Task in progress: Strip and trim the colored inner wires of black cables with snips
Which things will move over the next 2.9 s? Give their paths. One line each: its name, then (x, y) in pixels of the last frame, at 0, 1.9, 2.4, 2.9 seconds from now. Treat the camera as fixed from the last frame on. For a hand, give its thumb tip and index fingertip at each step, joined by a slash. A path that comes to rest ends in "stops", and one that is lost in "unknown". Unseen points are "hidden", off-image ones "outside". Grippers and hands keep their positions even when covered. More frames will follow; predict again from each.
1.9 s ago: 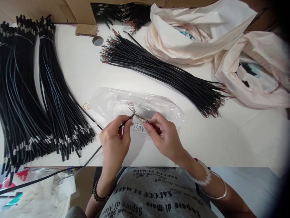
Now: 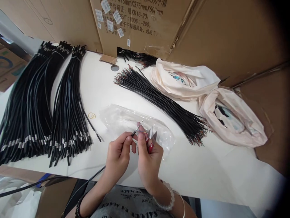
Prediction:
black cable with exposed colored wires: (101, 171) (134, 196) (149, 176) (155, 160)
red-handled thread snips: (151, 142) (255, 183) (263, 167) (271, 154)
left hand: (132, 136)/(136, 144) (33, 186)/(58, 177) (61, 162)/(84, 133) (101, 123)/(110, 109)
right hand: (141, 134)/(134, 125) (237, 174)/(217, 172) unknown

